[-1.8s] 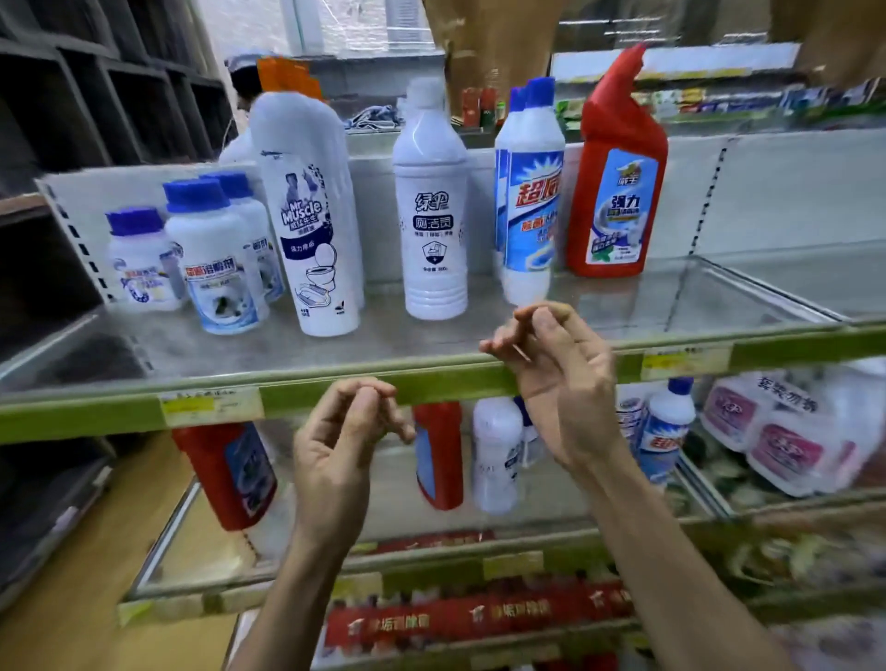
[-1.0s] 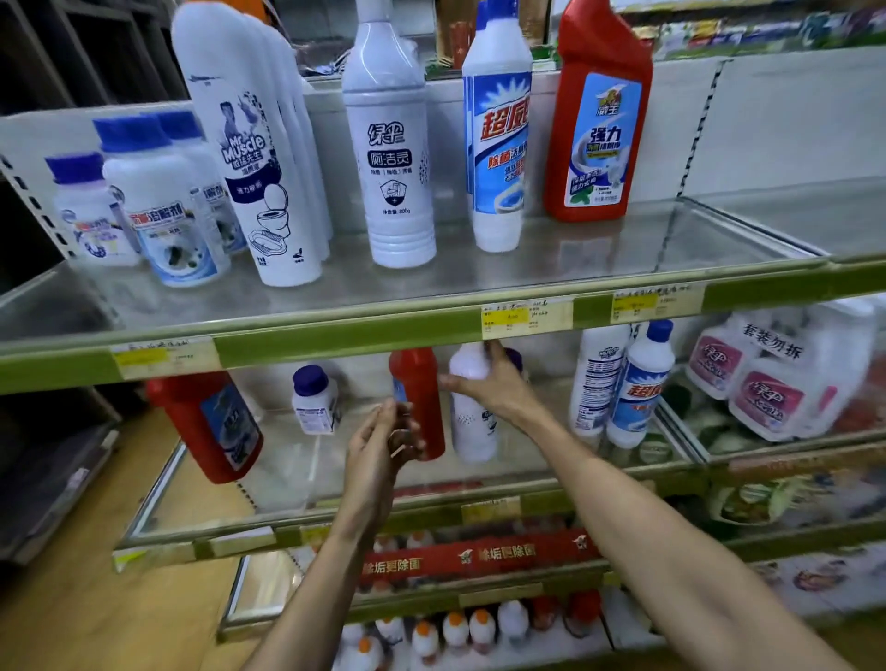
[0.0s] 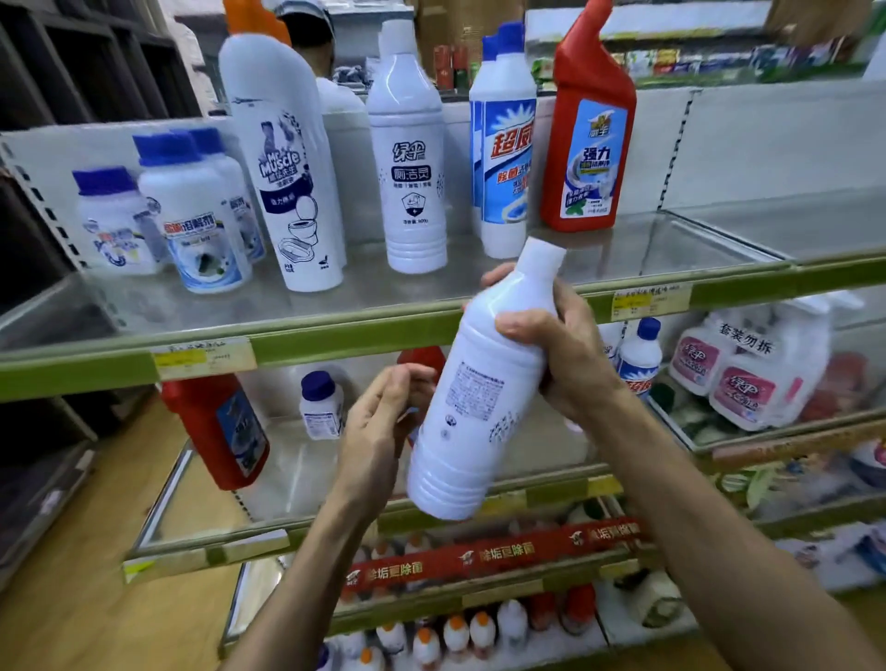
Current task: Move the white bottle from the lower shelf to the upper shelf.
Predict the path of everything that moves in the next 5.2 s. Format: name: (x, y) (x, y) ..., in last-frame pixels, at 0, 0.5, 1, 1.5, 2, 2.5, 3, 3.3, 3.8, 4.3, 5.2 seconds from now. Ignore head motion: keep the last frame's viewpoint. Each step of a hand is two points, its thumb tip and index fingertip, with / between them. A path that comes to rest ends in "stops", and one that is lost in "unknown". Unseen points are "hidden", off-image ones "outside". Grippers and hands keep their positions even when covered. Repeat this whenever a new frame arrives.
white ribbed bottle with white cap: (482, 385) (448, 271) (425, 292) (422, 194) (409, 148) (407, 166) (408, 168) (405, 165) (407, 165) (409, 167) (414, 171)
left hand: (405, 370)/(436, 380) (460, 372)/(402, 294) (399, 337)/(449, 327) (469, 296)/(431, 251) (444, 224)/(413, 187) (448, 240)/(409, 201) (456, 229)/(409, 206) unknown
right hand: (496, 329)/(484, 290) (440, 190)/(444, 173) (408, 116)/(396, 155) (403, 7)/(390, 52) outside/(410, 41) (384, 24)/(386, 73) (381, 23)/(399, 81) (383, 26)/(381, 65) (386, 24)/(383, 70) (386, 18)/(397, 78) (394, 40)/(393, 75)

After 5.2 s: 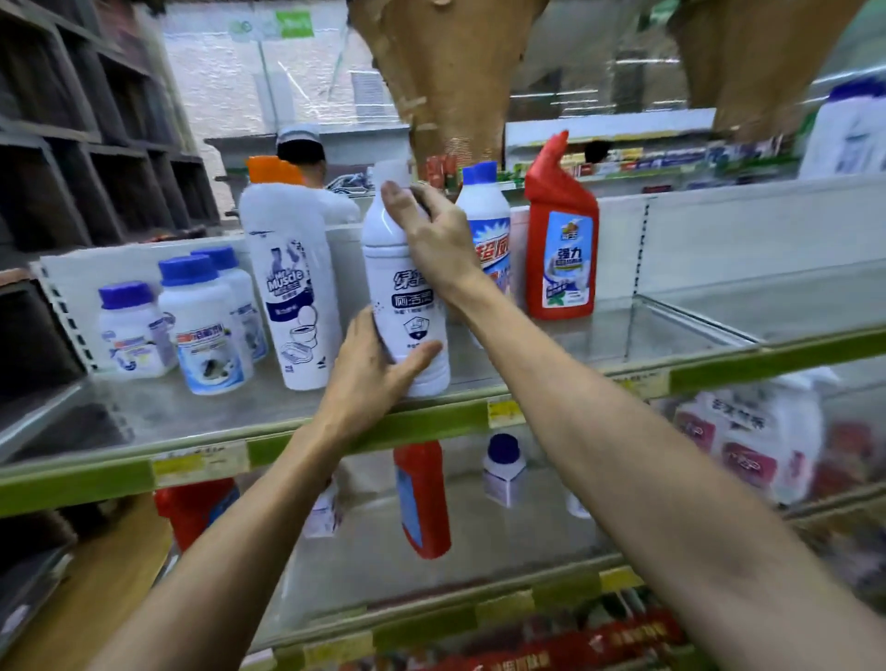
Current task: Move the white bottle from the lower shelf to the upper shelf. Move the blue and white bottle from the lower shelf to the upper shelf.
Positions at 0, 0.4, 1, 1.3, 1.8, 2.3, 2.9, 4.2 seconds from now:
blue and white bottle with red lettering: (617, 508) (617, 508) (617, 508) (617, 508) (617, 508) (662, 456) (683, 508) (562, 244)
left hand: (437, 344)/(400, 311) (437, 344)/(398, 309) (378, 433)/(388, 424) (431, 489)/(446, 494) (567, 482)/(583, 489) (624, 475)/(630, 485) (667, 491)/(676, 524) (600, 294)/(568, 291)
right hand: (386, 187)/(386, 211) (387, 187)/(385, 209) (497, 305)/(485, 301) (526, 430)/(516, 441) (662, 432)/(654, 438) (635, 421)/(632, 408) (667, 411)/(660, 422) (543, 119)/(529, 148)

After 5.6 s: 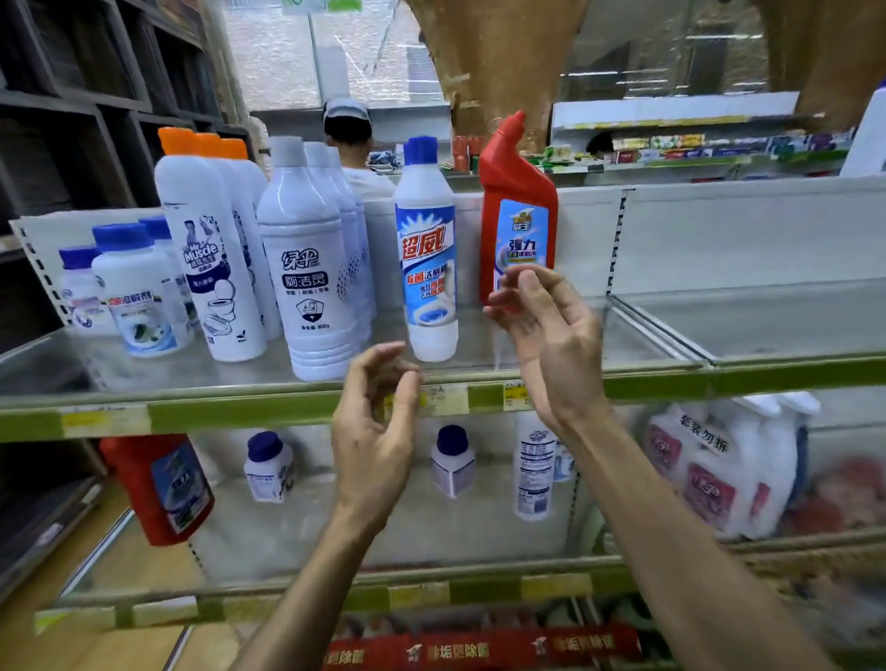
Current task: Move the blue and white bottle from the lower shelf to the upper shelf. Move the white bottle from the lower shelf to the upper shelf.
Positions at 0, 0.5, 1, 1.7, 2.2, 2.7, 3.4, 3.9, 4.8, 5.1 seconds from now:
white Mr Muscle bottle with orange cap: (534, 468) (534, 468) (534, 466) (529, 483) (517, 531) (504, 584) (337, 357) (202, 251) (210, 278) (210, 278)
left hand: (412, 376)/(404, 351) (429, 457)/(440, 453) (494, 462)/(503, 463) (477, 459)/(489, 464) (505, 497)/(542, 528) (488, 551)/(522, 563) (277, 347)/(350, 372) (195, 264)/(207, 291) (133, 286)/(135, 284) (117, 459)/(148, 475)
right hand: (520, 284)/(508, 278) (543, 456)/(531, 461) (510, 417)/(553, 392) (519, 423)/(543, 402) (541, 422)/(509, 429) (522, 477)/(492, 463) (281, 181)/(274, 209) (32, 34)/(153, 139) (131, 151)/(175, 144) (203, 411)/(194, 415)

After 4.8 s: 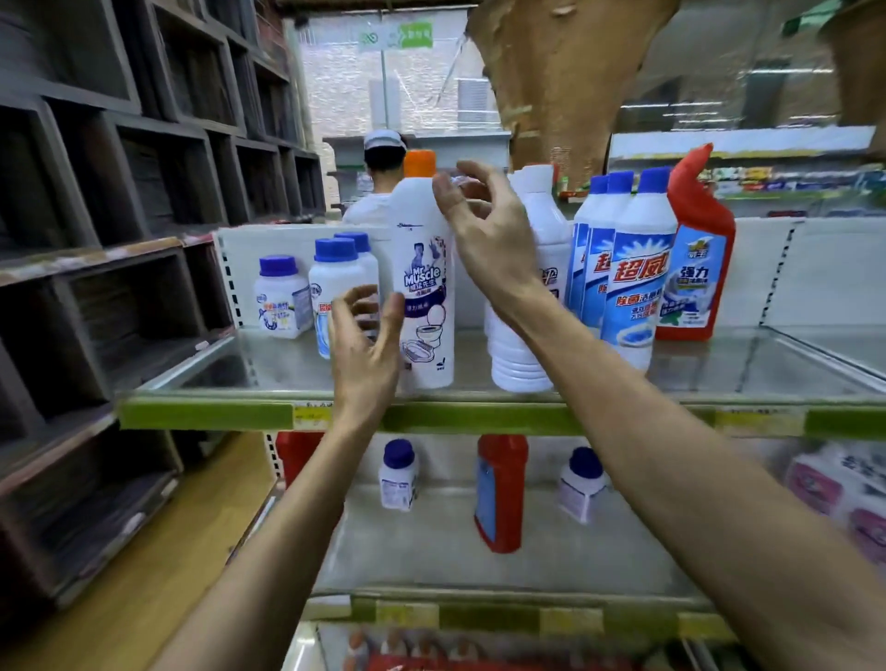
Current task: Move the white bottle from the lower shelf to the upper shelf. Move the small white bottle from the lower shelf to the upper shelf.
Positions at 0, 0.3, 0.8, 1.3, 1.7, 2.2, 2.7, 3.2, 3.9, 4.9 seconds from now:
small round white bottle with blue cap: (698, 475) (698, 475) (698, 475) (698, 475) (706, 474) (686, 517) (644, 569) (479, 614) (331, 410) (315, 319)
left hand: (399, 295)/(379, 293) (395, 453)/(415, 471) (536, 520)/(553, 541) (665, 520)/(674, 529) (680, 541)/(681, 549) (704, 523)/(659, 520) (629, 562)/(640, 571) (444, 598)/(479, 615) (338, 506)/(354, 418) (323, 354)/(320, 337)
right hand: (439, 176)/(452, 170) (518, 413)/(496, 417) (648, 528)/(634, 533) (734, 481)/(740, 472) (679, 467)/(700, 429) (667, 487)/(678, 460) (632, 479)/(618, 494) (479, 508)/(478, 525) (313, 298)/(326, 312) (278, 249)/(312, 254)

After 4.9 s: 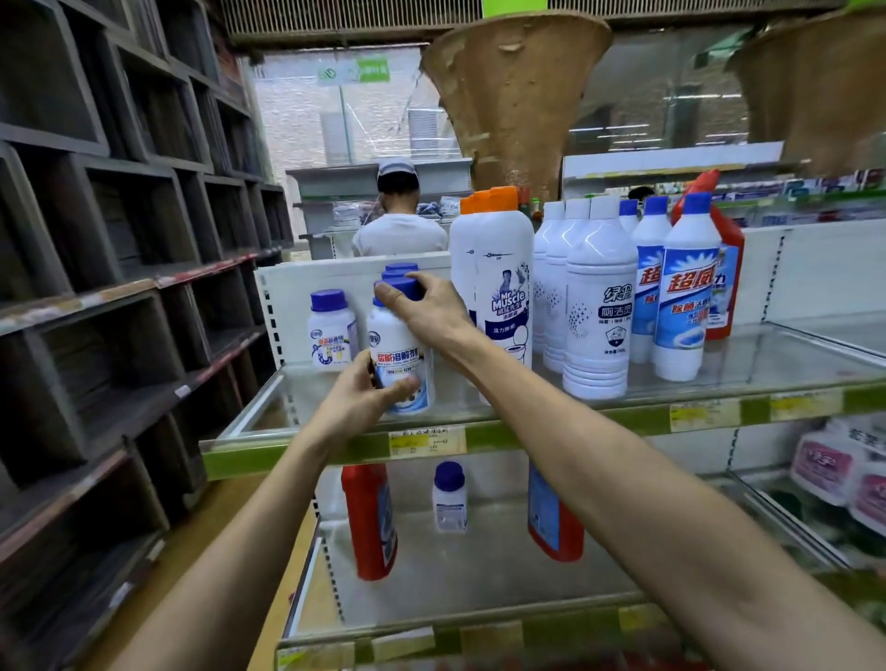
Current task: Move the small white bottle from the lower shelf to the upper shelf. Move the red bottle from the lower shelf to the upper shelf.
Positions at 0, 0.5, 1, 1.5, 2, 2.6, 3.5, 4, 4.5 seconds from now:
red angled-neck bottle with blue label: (555, 515) (555, 515) (555, 515) (557, 495) (565, 503) (613, 544) (735, 618) (850, 438) (797, 248)
left hand: (421, 382)/(404, 366) (417, 473)/(432, 473) (544, 545)/(561, 555) (543, 520)/(546, 525) (547, 543)/(539, 546) (682, 647)/(591, 557) outside (883, 467)/outside (870, 311)/(825, 286)
right hand: (371, 284)/(390, 287) (523, 421)/(507, 423) (638, 530)/(633, 540) (557, 483)/(571, 443) (571, 467)/(580, 453) (623, 500)/(636, 492) (766, 505)/(737, 482) outside (869, 217)/(862, 194)

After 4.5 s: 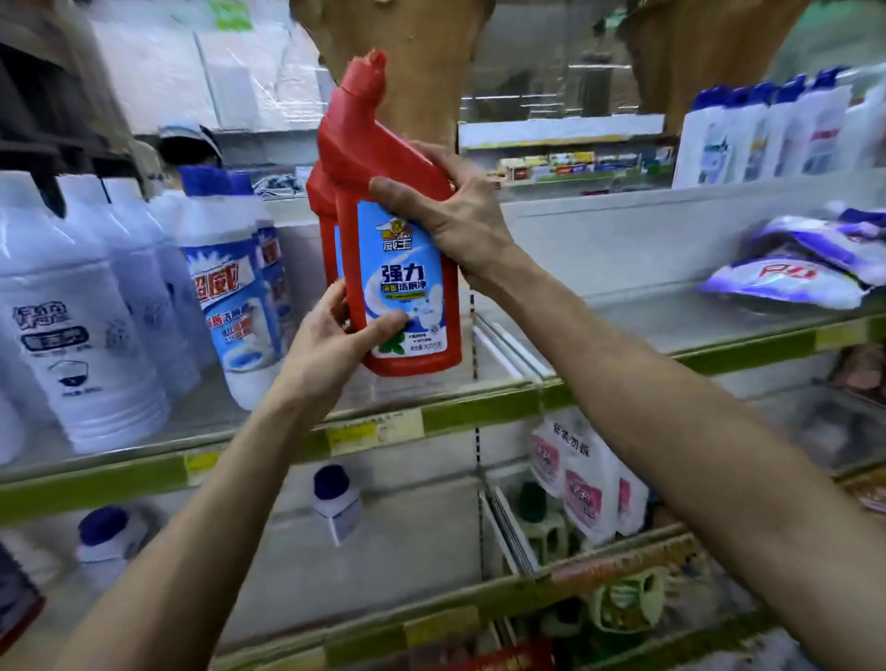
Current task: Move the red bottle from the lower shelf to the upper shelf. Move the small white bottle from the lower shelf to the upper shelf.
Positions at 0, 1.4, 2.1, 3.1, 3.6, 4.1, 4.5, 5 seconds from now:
red angled-neck bottle with blue label: (393, 235) (374, 260) (374, 260) (374, 260) (374, 260) hidden hidden hidden
small square white bottle with purple-blue cap: (335, 504) (335, 504) (329, 504) (153, 648) outside outside outside outside
left hand: (406, 317)/(390, 284) (272, 497)/(296, 487) (264, 575)/(283, 573) outside outside outside outside outside
right hand: (382, 199)/(403, 167) (389, 413)/(382, 419) (299, 513)/(313, 465) (108, 590)/(121, 581) outside outside outside outside

